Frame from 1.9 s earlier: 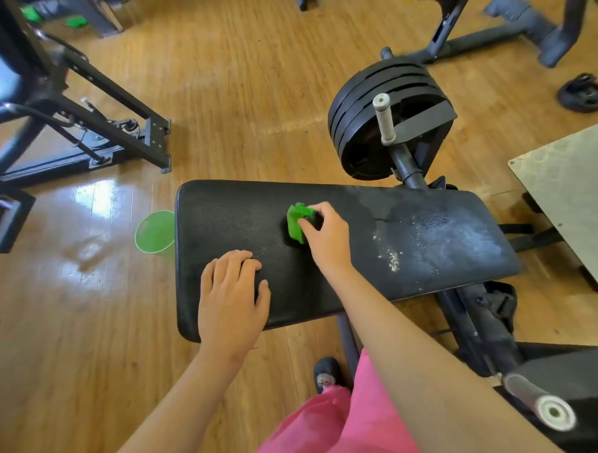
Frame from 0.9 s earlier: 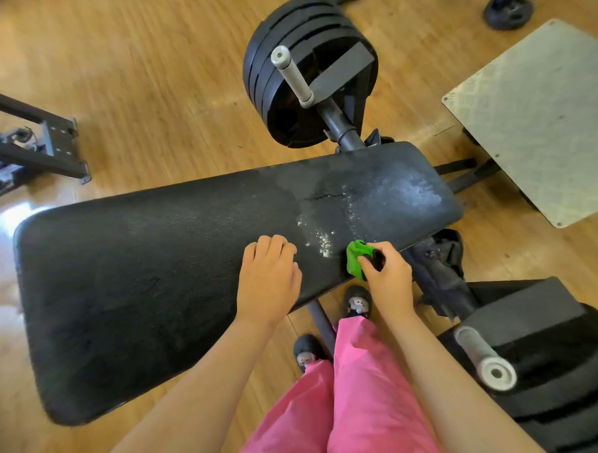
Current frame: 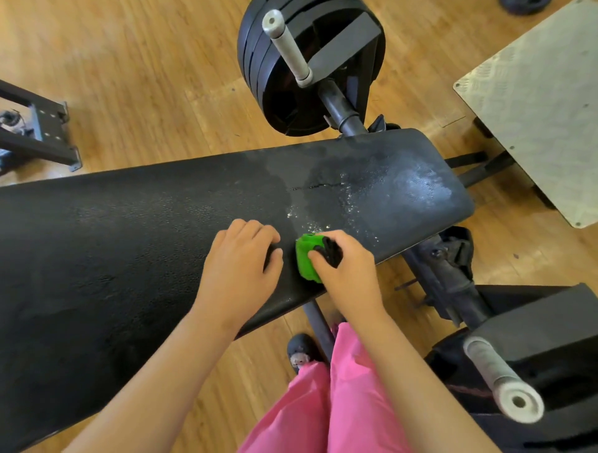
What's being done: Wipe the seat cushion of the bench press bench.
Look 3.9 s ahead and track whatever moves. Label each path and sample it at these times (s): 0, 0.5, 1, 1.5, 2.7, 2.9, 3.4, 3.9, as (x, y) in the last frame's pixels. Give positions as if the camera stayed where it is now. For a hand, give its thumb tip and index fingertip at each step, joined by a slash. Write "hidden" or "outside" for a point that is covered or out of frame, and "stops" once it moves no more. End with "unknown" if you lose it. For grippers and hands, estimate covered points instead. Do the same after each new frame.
green and black cleaning cloth: (315, 255) (342, 234) (344, 219) (314, 206) (312, 183) (311, 181) (312, 166) (305, 151)
left hand: (275, 249)/(274, 244) (253, 215)/(252, 211) (253, 213)/(255, 210) (247, 175)/(249, 166) (228, 158)/(222, 155) stops
right hand: (311, 253)/(313, 240) (339, 233)/(344, 224) (342, 216)/(347, 209) (314, 205)/(319, 195) (311, 181)/(314, 170) (311, 180)/(315, 170) (314, 164)/(316, 155) (304, 147)/(308, 140)

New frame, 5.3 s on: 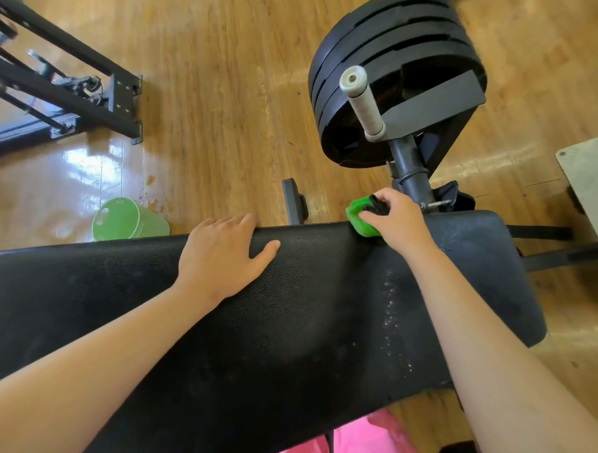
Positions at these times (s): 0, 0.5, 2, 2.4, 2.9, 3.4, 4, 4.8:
green and black cleaning cloth: (365, 215) (326, 243) (437, 377) (395, 411) (401, 407) (433, 359) (425, 341) (427, 332)
left hand: (278, 237)/(256, 231) (279, 235)/(257, 234) (283, 237)/(257, 223) (284, 237)/(257, 223) stops
right hand: (360, 211)/(365, 205) (321, 238)/(326, 226) (437, 379)/(444, 365) (393, 413)/(401, 398) (397, 409)/(408, 393) (435, 362)/(442, 346) (429, 341)/(437, 326) (428, 336)/(437, 322)

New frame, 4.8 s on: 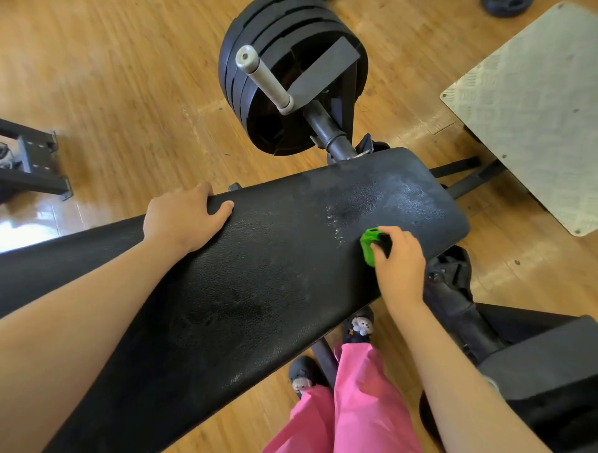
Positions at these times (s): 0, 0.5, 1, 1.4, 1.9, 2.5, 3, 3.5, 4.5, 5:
green and black cleaning cloth: (374, 245) (372, 230) (331, 230) (333, 227) (365, 204) (332, 181) (296, 176) (309, 169) (339, 166) (386, 165)
left hand: (228, 196)/(206, 197) (229, 196)/(206, 199) (230, 196)/(207, 199) (231, 197)/(207, 200) (230, 196)/(209, 197) (253, 175)/(236, 198) (266, 172)/(242, 192) (267, 173)/(246, 193) (313, 163)/(293, 189) (313, 164)/(289, 189)
right hand: (375, 247)/(378, 234) (371, 229)/(376, 221) (332, 230)/(334, 218) (333, 229)/(333, 217) (365, 203)/(368, 193) (333, 177)/(335, 170) (293, 172)/(294, 163) (307, 167)/(307, 157) (338, 162)/(336, 152) (387, 164)/(387, 155)

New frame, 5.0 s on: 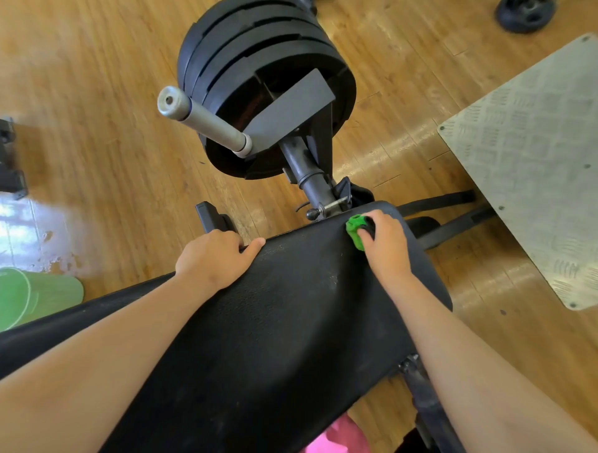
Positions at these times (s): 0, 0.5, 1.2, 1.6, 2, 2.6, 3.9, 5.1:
green and black cleaning cloth: (359, 231) (316, 269) (318, 291) (400, 281) (331, 326) (360, 357) (414, 359) (418, 314)
left hand: (263, 235)/(234, 259) (264, 235)/(239, 261) (264, 234)/(236, 257) (262, 234)/(238, 256) (262, 234)/(234, 257) (263, 235)/(234, 259) (263, 232)/(249, 253) (315, 217)/(297, 234)
right hand: (360, 230)/(362, 217) (319, 267)/(318, 253) (319, 293)/(319, 277) (402, 279)/(407, 271) (331, 334)/(332, 317) (359, 366)/(361, 348) (411, 364)/(414, 350) (416, 313)/(417, 302)

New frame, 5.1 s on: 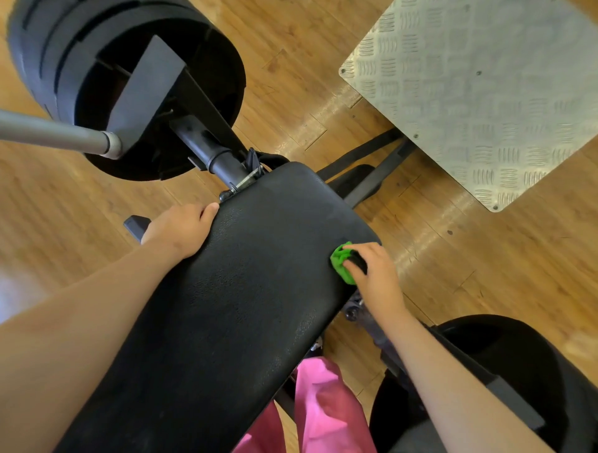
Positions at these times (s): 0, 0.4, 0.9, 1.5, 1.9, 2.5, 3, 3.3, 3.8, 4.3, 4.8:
green and black cleaning cloth: (346, 262) (352, 256) (271, 260) (353, 230) (307, 214) (330, 209) (387, 262) (389, 241) (345, 195) (350, 204) (311, 200)
left hand: (214, 200)/(205, 223) (215, 200)/(208, 224) (216, 198)/(211, 220) (217, 198)/(209, 221) (217, 197)/(207, 221) (217, 196)/(206, 222) (217, 196)/(206, 222) (218, 196)/(206, 222) (217, 195)/(210, 217) stops
right hand: (344, 263)/(342, 251) (350, 251)/(349, 242) (263, 264)/(268, 250) (350, 226)/(353, 220) (306, 209)/(306, 199) (329, 204)/(333, 195) (387, 256)/(386, 259) (387, 235)/(384, 235) (342, 191)/(341, 186) (347, 200)/(348, 193) (309, 203)/(309, 190)

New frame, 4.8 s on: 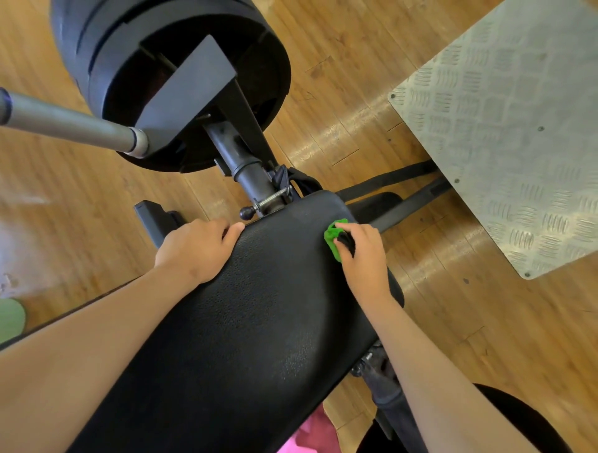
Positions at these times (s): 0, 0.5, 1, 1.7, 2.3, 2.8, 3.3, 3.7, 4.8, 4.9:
green and black cleaning cloth: (338, 239) (312, 227) (313, 205) (299, 196) (332, 188) (373, 237) (307, 315) outside hidden hidden
left hand: (241, 218)/(227, 236) (241, 217)/(228, 239) (242, 217)/(226, 237) (251, 222)/(224, 233) (252, 223)/(226, 233) (252, 222)/(223, 238) (201, 272)/(194, 260) outside unknown
right hand: (335, 241)/(338, 227) (307, 231)/(310, 214) (312, 203)/(314, 191) (298, 196)/(295, 183) (330, 184)/(333, 175) (369, 234)/(372, 226) (305, 309)/(308, 293) outside/(97, 443) unknown

